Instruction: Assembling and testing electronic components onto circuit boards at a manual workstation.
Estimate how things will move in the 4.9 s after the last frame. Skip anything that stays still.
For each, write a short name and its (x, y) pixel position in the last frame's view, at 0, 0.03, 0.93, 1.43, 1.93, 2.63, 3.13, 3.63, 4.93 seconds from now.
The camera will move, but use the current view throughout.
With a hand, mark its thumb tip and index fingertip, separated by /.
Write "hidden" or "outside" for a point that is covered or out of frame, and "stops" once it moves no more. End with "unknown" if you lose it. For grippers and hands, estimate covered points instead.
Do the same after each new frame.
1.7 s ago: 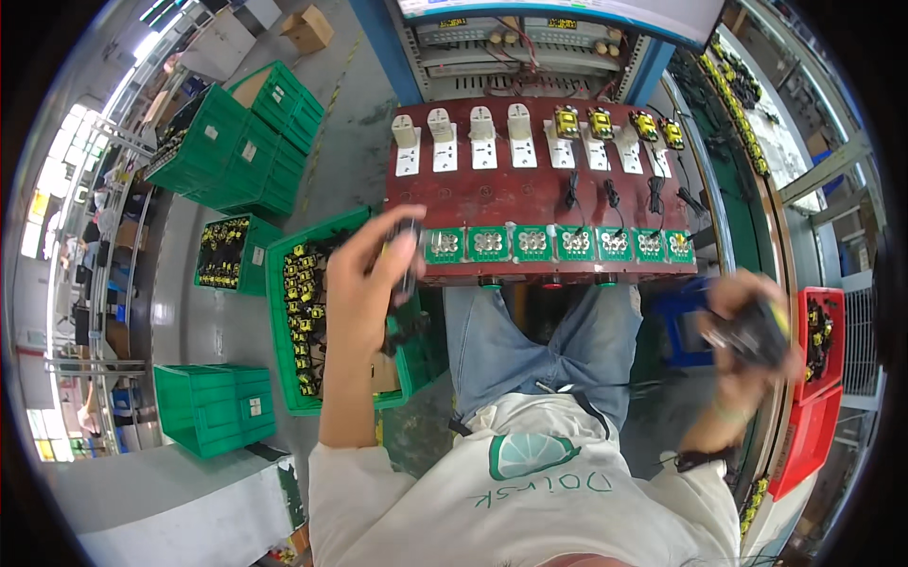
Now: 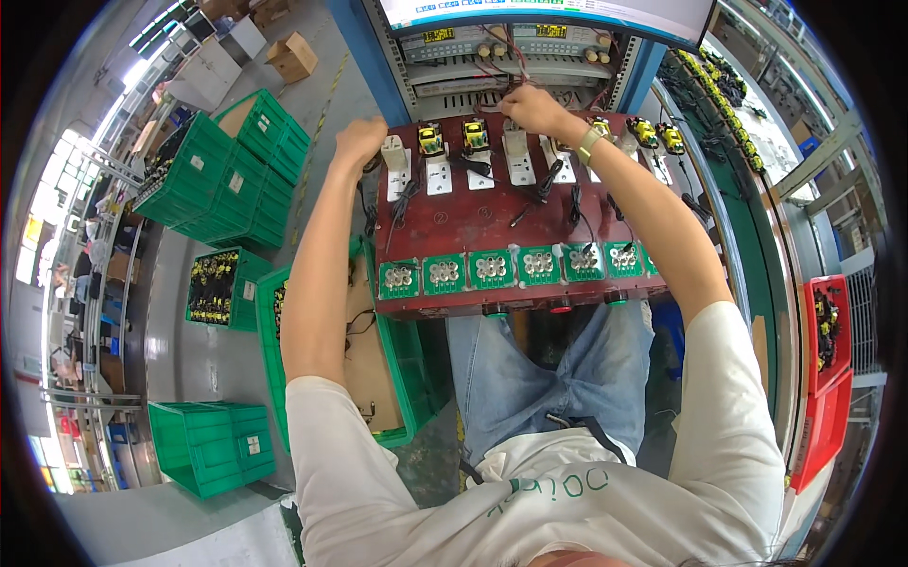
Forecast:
yellow power adapter board with cable: hidden hidden (513, 110) hidden hidden (518, 128) stops
left hand: (377, 103)/(368, 126) (377, 104)/(369, 127) (395, 109)/(386, 137) (396, 116)/(383, 139) (387, 127)/(369, 120) (415, 265)/(421, 265) (439, 252)/(442, 247) (440, 254)/(442, 248) (376, 210)/(364, 197)
right hand: (500, 103)/(509, 113) (501, 107)/(508, 115) (511, 111)/(509, 122) (495, 129)/(508, 122) (499, 116)/(508, 106) (487, 253)/(486, 248) (496, 239)/(496, 226) (495, 244)/(492, 231) (528, 192)/(549, 195)

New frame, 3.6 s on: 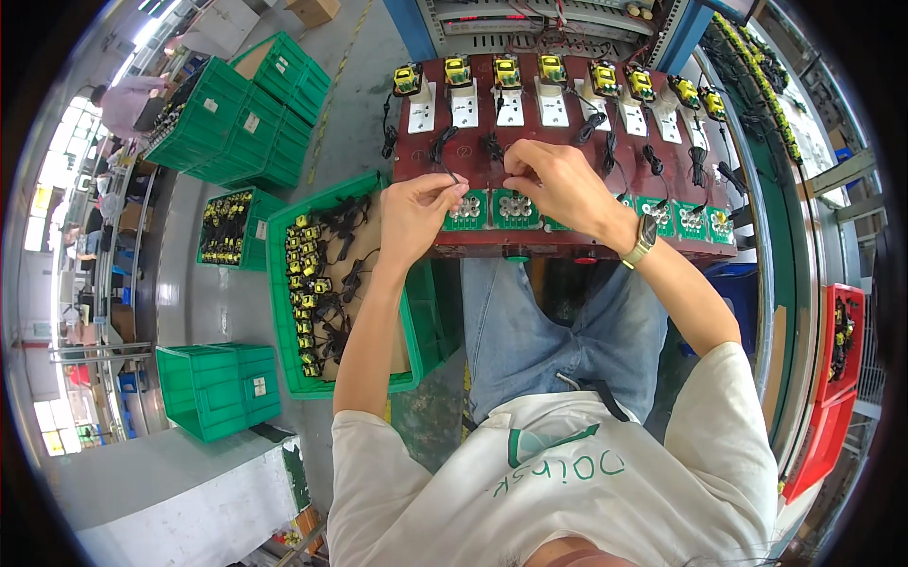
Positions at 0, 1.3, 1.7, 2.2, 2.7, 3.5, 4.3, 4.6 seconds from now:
left hand: (460, 189)/(462, 184) (394, 145)/(382, 132) (395, 163)/(398, 160) (371, 245)/(373, 247) (389, 205)/(391, 191) (405, 203)/(409, 192) (399, 209)/(400, 203) (399, 210)/(400, 202)
right hand: (520, 183)/(518, 169) (558, 135)/(579, 141) (573, 161)/(574, 159) (583, 197)/(575, 193) (580, 189)/(581, 189) (575, 200)/(576, 196) (563, 200)/(564, 191) (560, 202)/(563, 193)

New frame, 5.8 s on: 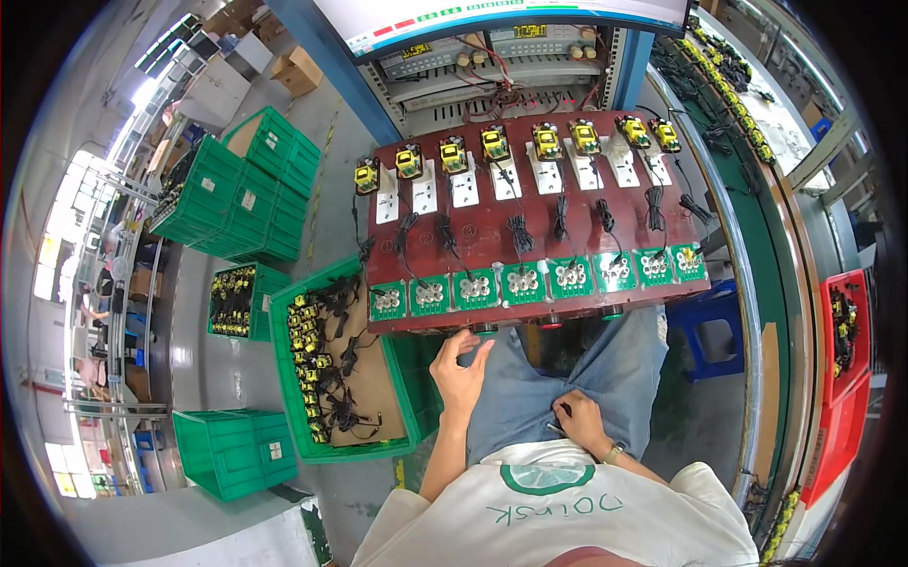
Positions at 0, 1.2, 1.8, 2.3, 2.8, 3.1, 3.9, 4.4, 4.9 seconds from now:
yellow power adapter board with cable: (633, 132) (633, 132) (633, 132) (633, 132) (633, 132) (633, 132) (615, 125) (615, 129) (544, 124)
yellow power adapter board with cable: (664, 135) (664, 135) (664, 135) (664, 135) (664, 135) (664, 135) (651, 129) (647, 133) (588, 121)
left hand: (488, 346)/(469, 333) (479, 348)/(463, 337) (464, 378)/(449, 375) (502, 387)/(498, 380) (655, 265)/(642, 263) (643, 255)/(636, 258) (661, 124)/(637, 104) (658, 132)/(637, 111) (598, 188)/(505, 57)
right hand: (559, 410)/(557, 409) (556, 411)/(554, 410) (535, 414)/(537, 411) (574, 393)/(570, 389) (688, 252)/(698, 257) (682, 246)/(697, 254) (677, 302)/(677, 302) (576, 440)/(576, 435) (652, 413)/(644, 412)

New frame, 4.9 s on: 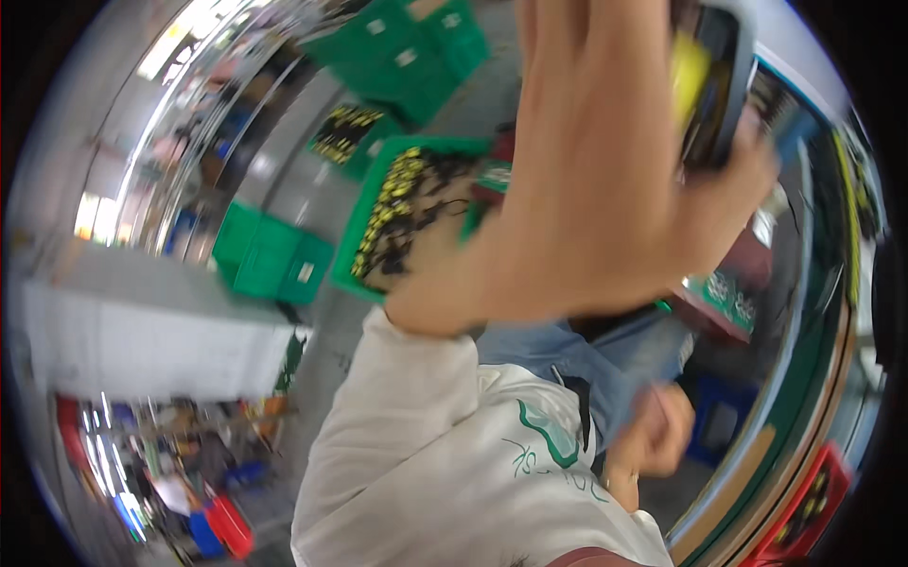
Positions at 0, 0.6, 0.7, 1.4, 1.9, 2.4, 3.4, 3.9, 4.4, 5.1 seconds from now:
yellow power adapter board with cable: (687, 137) (687, 137) (687, 137) (687, 137) (687, 137) (687, 137) (701, 115) (755, 164) (753, 160) hidden
yellow power adapter board with cable: (718, 154) (718, 154) (718, 154) (718, 154) (718, 154) (718, 154) (729, 130) (778, 192) (773, 187) hidden
yellow power adapter board with cable: (688, 78) (375, 238) (384, 234) hidden hidden hidden hidden hidden hidden hidden
yellow power adapter board with cable: (717, 92) (374, 233) (388, 229) hidden hidden hidden hidden hidden hidden hidden
left hand: (706, 126)/(678, 23) (382, 228)/(359, 229) (389, 225)/(370, 229) (382, 210)/(388, 205) (649, 245)/(648, 232) (667, 221)/(657, 222) (701, 132)/(693, 109) (758, 171)/(751, 154) (755, 166)/(747, 154) (760, 173)/(742, 167)
right hand: (651, 399)/(646, 391) (412, 296)/(405, 288) (411, 275)/(410, 272) (581, 260)/(579, 250) (683, 270)/(694, 264) (686, 269)/(693, 267) (718, 131)/(726, 139) (779, 181)/(775, 189) (766, 178)/(776, 184) (761, 181)/(769, 194)

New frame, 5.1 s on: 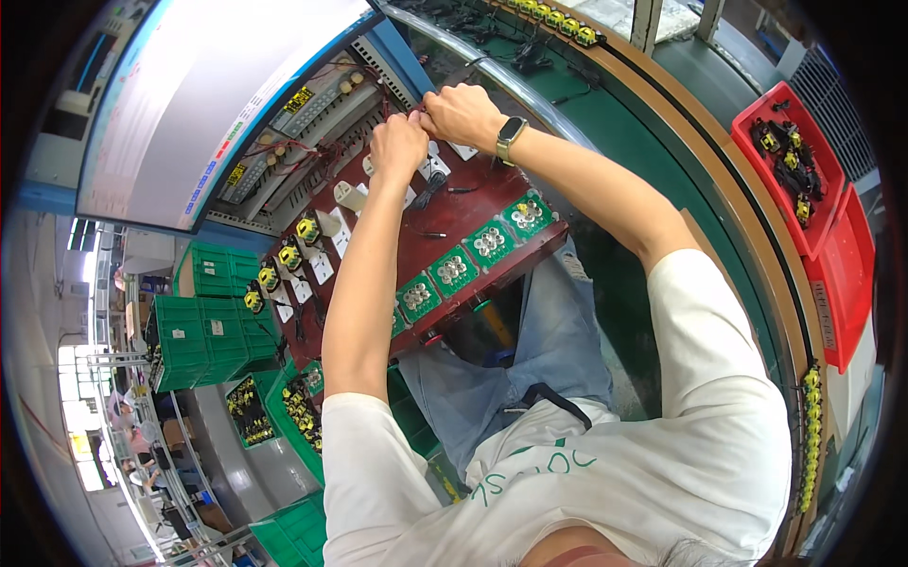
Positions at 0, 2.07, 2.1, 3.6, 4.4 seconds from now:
yellow power adapter board with cable: hidden hidden hidden (576, 35) (533, 216)
left hand: (415, 118)/(407, 131) (476, 224)/(478, 215) (476, 225)/(478, 217) (448, 348)/(443, 333) (512, 299)/(466, 245)
right hand: (424, 118)/(443, 110) (538, 192)/(529, 177) (537, 194)/(527, 178) (564, 41)/(599, 29) (571, 230)/(531, 154)

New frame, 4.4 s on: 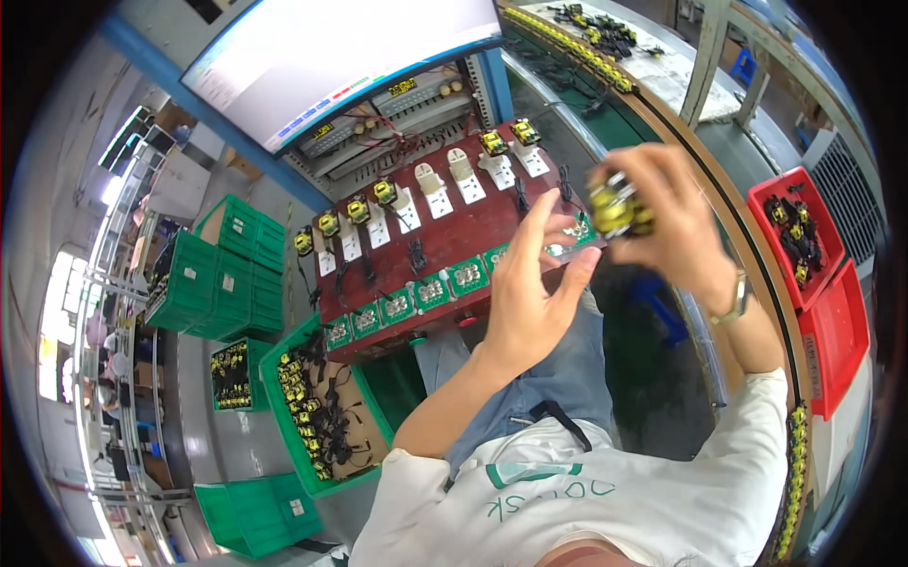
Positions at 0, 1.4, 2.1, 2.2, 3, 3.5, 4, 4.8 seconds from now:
yellow power adapter board with cable: (613, 215) (422, 169) (429, 174) stops
yellow power adapter board with cable: (616, 191) (459, 146) (464, 157) stops
left hand: (582, 259)/(562, 205) (417, 160)/(418, 155) (432, 196)/(420, 192) (437, 184)/(430, 184) (474, 275)/(493, 272) (463, 254)/(463, 250) (463, 263)/(462, 255) (465, 271)/(465, 258)
right hand: (628, 225)/(619, 155) (444, 159)/(450, 151) (499, 208)/(502, 205) (506, 216)/(510, 213) (518, 238)/(507, 223) (514, 241)/(505, 224) (514, 251)/(501, 239) (519, 255)/(503, 242)

